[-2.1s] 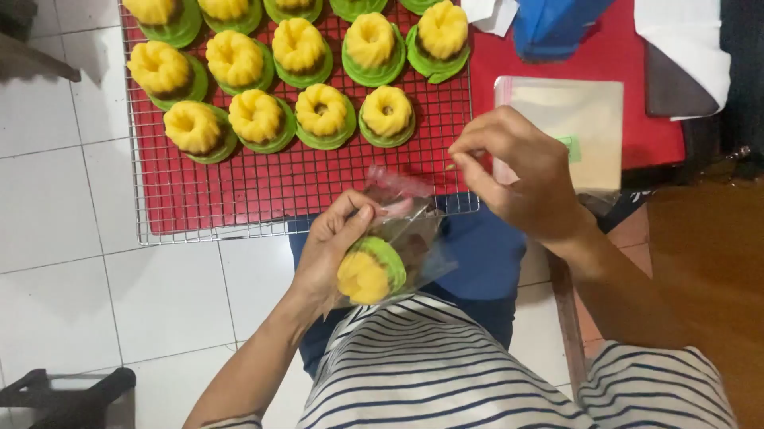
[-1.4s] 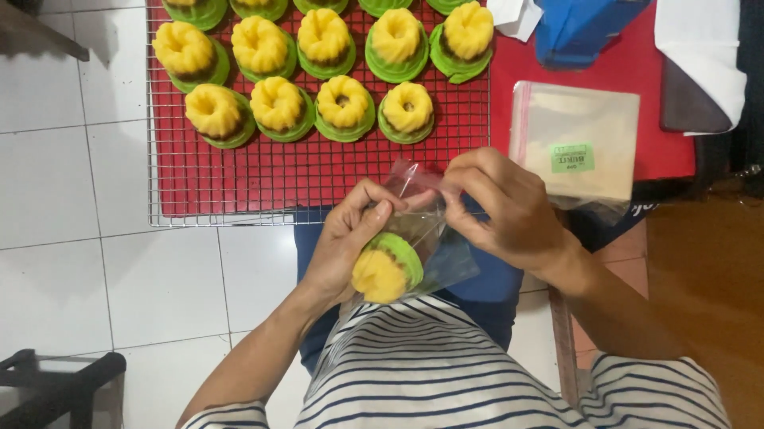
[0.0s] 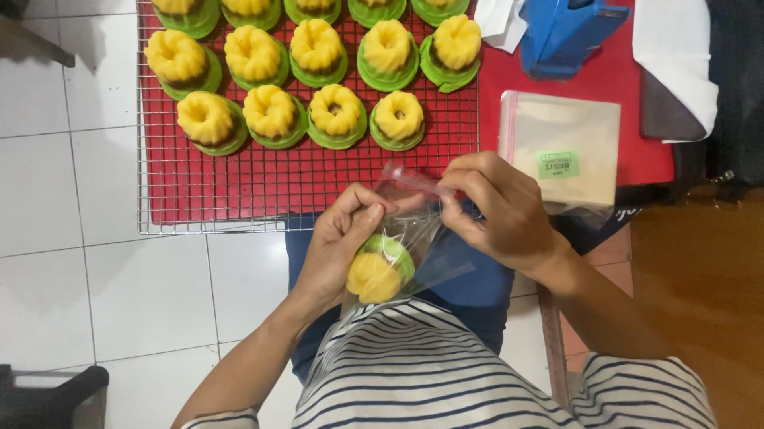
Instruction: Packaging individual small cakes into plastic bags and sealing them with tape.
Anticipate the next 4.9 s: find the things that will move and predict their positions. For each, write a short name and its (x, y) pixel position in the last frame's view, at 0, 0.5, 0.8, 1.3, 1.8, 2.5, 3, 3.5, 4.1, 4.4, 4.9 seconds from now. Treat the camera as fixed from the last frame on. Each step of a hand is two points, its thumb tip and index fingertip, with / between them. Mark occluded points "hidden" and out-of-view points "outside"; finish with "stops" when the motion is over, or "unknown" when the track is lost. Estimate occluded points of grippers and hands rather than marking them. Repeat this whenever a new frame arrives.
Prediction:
yellow and green cake in clear plastic bag: (382, 267) (385, 271) (385, 272) (378, 270) (380, 273) (386, 270) (373, 284) (353, 278) (346, 262) (348, 266) (354, 272)
thin pink adhesive backing strip: (417, 180) (421, 184) (420, 185) (420, 189) (418, 189) (421, 183) (442, 162) hidden hidden hidden hidden
crumpled white tissue: (500, 21) (500, 21) (500, 21) (500, 21) (500, 21) (500, 21) (500, 21) (500, 21) (500, 21) (500, 21) outside
left hand: (389, 200)/(401, 206) (388, 203)/(403, 209) (389, 205)/(400, 218) (380, 201)/(391, 208) (384, 204)/(397, 207) (390, 205)/(404, 209) (384, 206)/(388, 221) (365, 215)/(367, 228) (356, 204)/(359, 216) (359, 205)/(358, 217) (367, 210)/(367, 222)
right hand: (443, 183)/(441, 182) (439, 191)/(435, 191) (442, 186)/(435, 193) (470, 155)/(467, 156) (436, 191)/(434, 191) (439, 183)/(432, 187) (472, 120)/(469, 122) outside outside outside outside

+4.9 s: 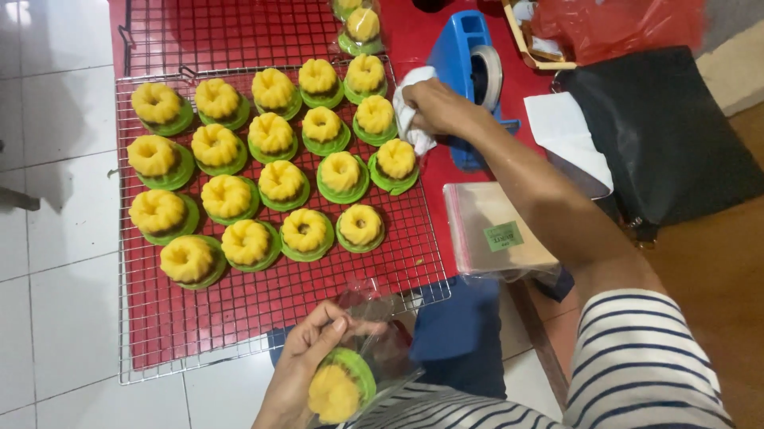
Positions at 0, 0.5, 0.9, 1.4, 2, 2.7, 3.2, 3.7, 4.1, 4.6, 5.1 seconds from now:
yellow and green cake in clear plastic bag: (343, 383) (341, 387) (335, 379) (337, 355) (351, 366) (350, 354) (349, 345) (350, 338) (345, 331) (353, 325) (359, 324)
crumpled white tissue: (413, 111) (415, 110) (413, 112) (412, 127) stops
left hand: (345, 318)/(347, 330) (346, 322)/(346, 334) (328, 310)/(330, 320) (317, 294)/(328, 289) (349, 318)/(345, 289) (342, 305)/(326, 275) (327, 292)/(325, 278) (322, 288)/(330, 285) (308, 284)/(314, 283) (307, 282)/(315, 282) (318, 278)/(330, 278)
right hand: (432, 119)/(424, 111) (435, 119)/(426, 113) (445, 100)/(427, 95) (397, 235)/(385, 225) (365, 270)/(368, 273) (388, 258)/(383, 255) (368, 299)/(378, 302) (376, 280)/(390, 291) (380, 300)/(366, 265) (375, 277)/(367, 283) (379, 269)/(368, 284)

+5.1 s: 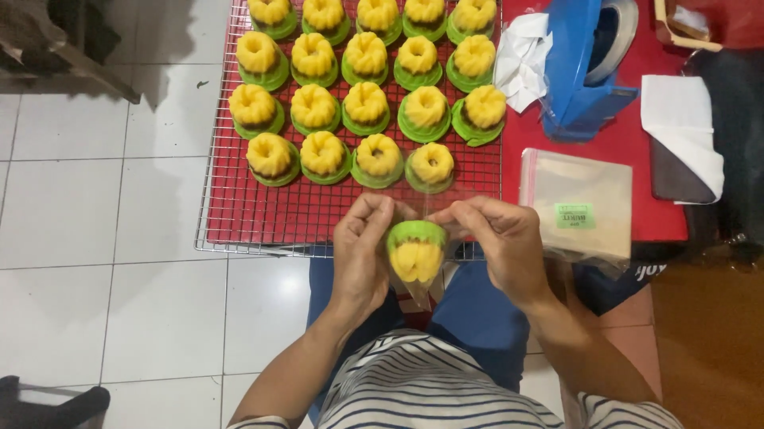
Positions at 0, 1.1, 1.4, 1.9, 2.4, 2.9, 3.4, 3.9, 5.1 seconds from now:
yellow and green cake in clear plastic bag: (417, 250) (417, 250) (419, 253) (428, 259) (424, 265) (424, 261) (431, 252) (437, 257) (447, 257)
left hand: (388, 198)/(398, 203) (372, 194)/(384, 201) (372, 196)/(387, 203) (387, 201)/(401, 207) (392, 198)/(410, 206) (389, 198)/(406, 207) (396, 205)/(412, 209) (416, 198)/(407, 215) (388, 193)/(389, 202)
right hand: (451, 202)/(436, 215) (473, 189)/(451, 202) (472, 187)/(450, 200) (430, 203)/(429, 204) (414, 228)/(413, 224) (449, 214)/(429, 208) (418, 268)/(428, 209) (420, 277)/(430, 232) (433, 281)/(439, 238)

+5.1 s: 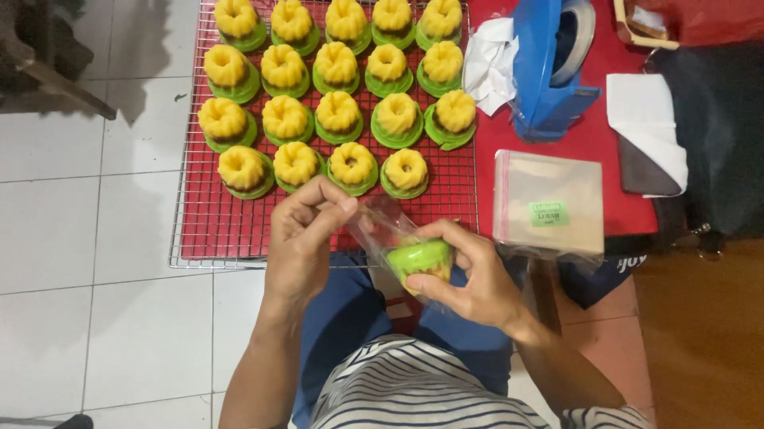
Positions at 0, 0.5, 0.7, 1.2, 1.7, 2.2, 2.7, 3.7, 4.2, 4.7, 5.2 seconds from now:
yellow and green cake in clear plastic bag: (419, 262) (424, 254) (425, 252) (426, 252) (422, 262) (423, 260) (418, 269) (415, 268) (422, 261) (429, 238) (420, 241)
left hand: (355, 202)/(358, 211) (351, 201)/(355, 187) (368, 211)/(371, 194) (373, 222)/(391, 206) (401, 233)/(399, 226) (397, 232)/(396, 227) (407, 219)/(408, 217) (400, 223)/(404, 210) (378, 164)/(387, 156) (429, 227)/(433, 188) (413, 228)/(421, 206)
right hand: (409, 287)/(413, 243) (409, 272)/(423, 230) (408, 271)/(420, 229) (411, 268)/(417, 233) (412, 278)/(416, 239) (412, 279)/(416, 241) (408, 286)/(414, 245) (405, 291)/(408, 245) (410, 281)/(414, 233) (417, 255)/(436, 213) (463, 227)/(443, 193)

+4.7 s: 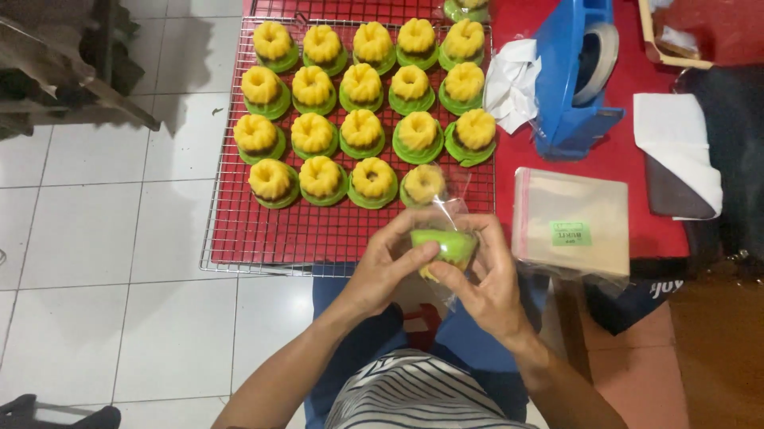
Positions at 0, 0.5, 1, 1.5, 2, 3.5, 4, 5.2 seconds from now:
yellow and green cake in clear plastic bag: (443, 250) (434, 252) (432, 275) (430, 280) (432, 285) (457, 271) (453, 273) (463, 257)
left hand: (443, 239)/(448, 201) (427, 239)/(436, 219) (437, 261)/(441, 243) (435, 269)/(440, 251) (437, 269)/(444, 254) (449, 249)/(444, 251) (443, 244)/(437, 254) (436, 241)/(450, 235)
right hand: (431, 266)/(451, 225) (476, 240)/(459, 206) (472, 223)/(480, 232) (475, 220)/(450, 207) (483, 216)/(466, 177) (462, 231)/(481, 182) (459, 229)/(459, 204) (452, 299)/(466, 213)

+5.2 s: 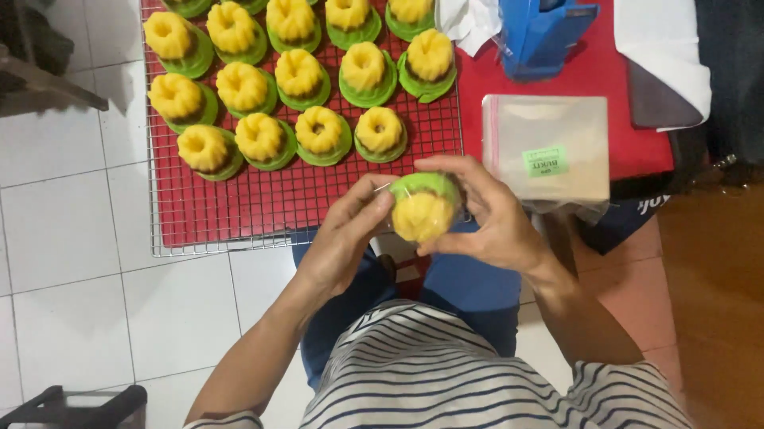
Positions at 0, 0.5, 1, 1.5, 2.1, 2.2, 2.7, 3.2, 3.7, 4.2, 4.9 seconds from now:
yellow and green cake in clear plastic bag: (424, 209) (436, 178) (426, 187) (407, 172) (421, 182) (424, 184) (419, 198) (480, 38) outside outside outside
left hand: (390, 196)/(410, 186) (410, 219)/(392, 150) (405, 204)/(440, 192) (404, 189)/(402, 146) (430, 187)/(431, 154) (420, 185)/(420, 154) (410, 198)/(415, 168) (467, 22)/outside outside outside outside
right hand: (418, 255)/(421, 159) (454, 189)/(433, 142) (452, 178)/(424, 157) (441, 206)/(443, 138) (424, 177)/(432, 167) (454, 147)/(458, 124) outside/(565, 6) outside outside (596, 18)/(590, 36) (567, 31)/(568, 44)

